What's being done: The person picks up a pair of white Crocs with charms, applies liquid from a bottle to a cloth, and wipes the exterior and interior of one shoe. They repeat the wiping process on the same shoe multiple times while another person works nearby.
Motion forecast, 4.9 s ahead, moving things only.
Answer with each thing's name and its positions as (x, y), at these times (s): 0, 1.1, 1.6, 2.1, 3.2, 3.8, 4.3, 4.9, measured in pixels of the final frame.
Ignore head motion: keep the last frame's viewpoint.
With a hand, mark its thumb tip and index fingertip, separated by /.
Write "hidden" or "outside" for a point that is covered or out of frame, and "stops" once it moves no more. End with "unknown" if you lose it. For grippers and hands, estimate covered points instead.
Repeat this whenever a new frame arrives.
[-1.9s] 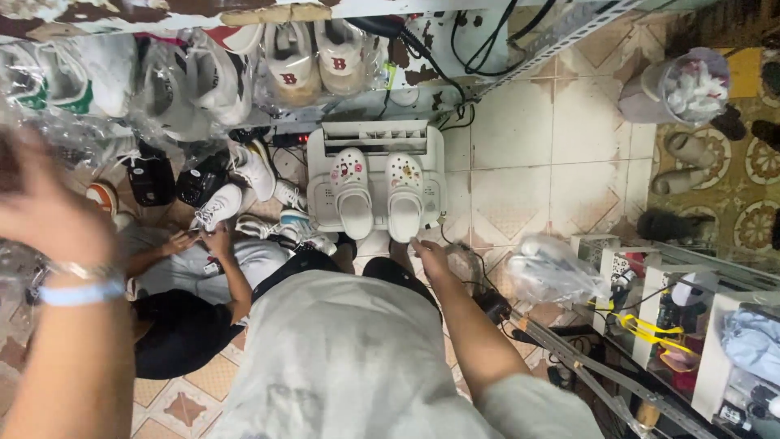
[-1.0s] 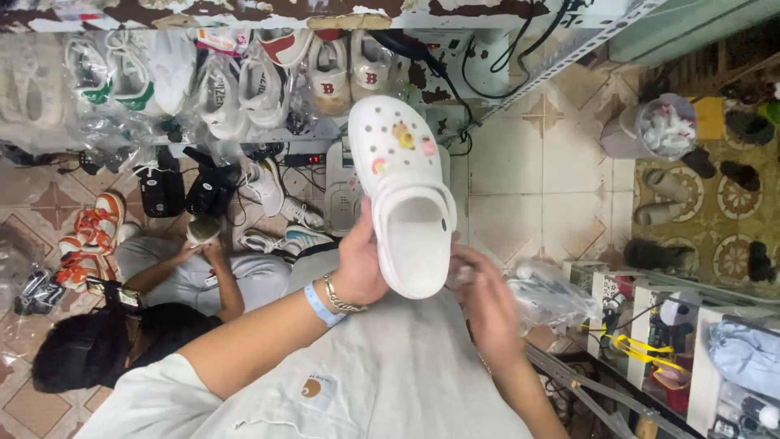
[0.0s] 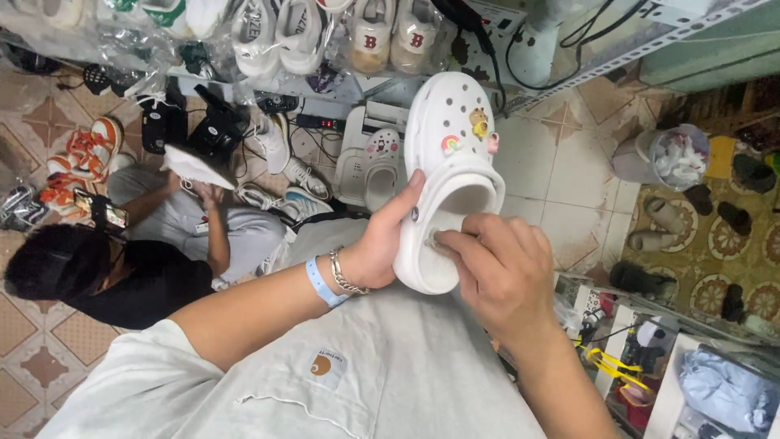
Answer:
white Croc with rainbow and yellow charms: (448, 180) (453, 177) (456, 181) (458, 189) (473, 184) (466, 242) (451, 254) (424, 219)
small white cloth wad: (438, 241) (469, 224) (460, 249) (471, 248) (472, 257) (634, 223) (605, 216) (565, 207)
left hand: (424, 174)/(467, 183) (446, 174)/(464, 183) (438, 190)/(409, 164) (445, 192)/(413, 165) (456, 209)/(421, 164) (425, 248)/(464, 227) (395, 217)/(448, 252) (403, 210)/(478, 260)
right hand: (446, 233)/(447, 234) (477, 208)/(476, 207) (466, 244)/(463, 246) (478, 243)/(475, 245) (480, 250)/(474, 252) (642, 226)/(644, 232) (599, 228)/(613, 212) (557, 213)/(571, 194)

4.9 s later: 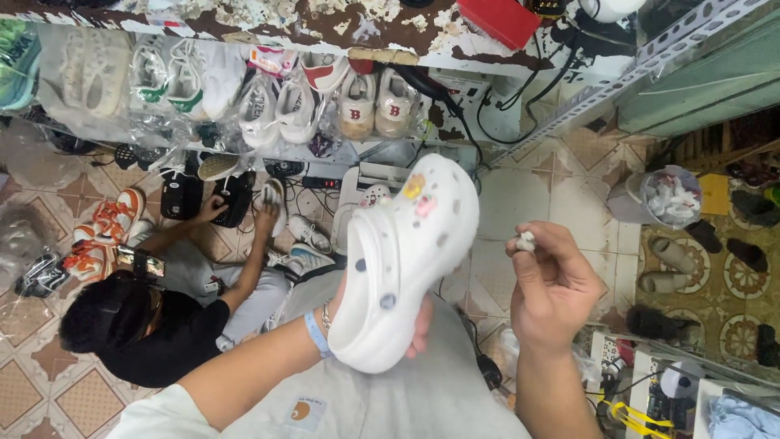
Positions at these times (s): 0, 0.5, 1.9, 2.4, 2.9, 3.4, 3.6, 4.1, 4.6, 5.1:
white Croc with rainbow and yellow charms: (402, 260) (401, 243) (411, 256) (410, 240) (437, 215) (445, 203) (443, 203) (443, 198) (483, 253) (368, 232)
small white cloth wad: (525, 241) (504, 233) (493, 242) (452, 256) (444, 240) hidden hidden hidden (599, 185) (489, 225)
left hand: (380, 252)/(452, 295) (380, 249)/(448, 273) (432, 297)/(389, 221) (412, 285)/(371, 235) (433, 264)/(388, 228) (433, 257)/(396, 222) (440, 251)/(395, 220) (430, 253)/(389, 232) (415, 323)/(412, 330) (366, 298)/(376, 231)
right hand: (519, 248)/(529, 230) (495, 238)/(508, 223) (502, 242)/(499, 235) (457, 261)/(460, 253) (448, 249)/(447, 244) (423, 253)/(419, 255) (450, 228)/(444, 240) (477, 208)/(474, 222) (599, 192)/(585, 199) (497, 226)/(483, 219)

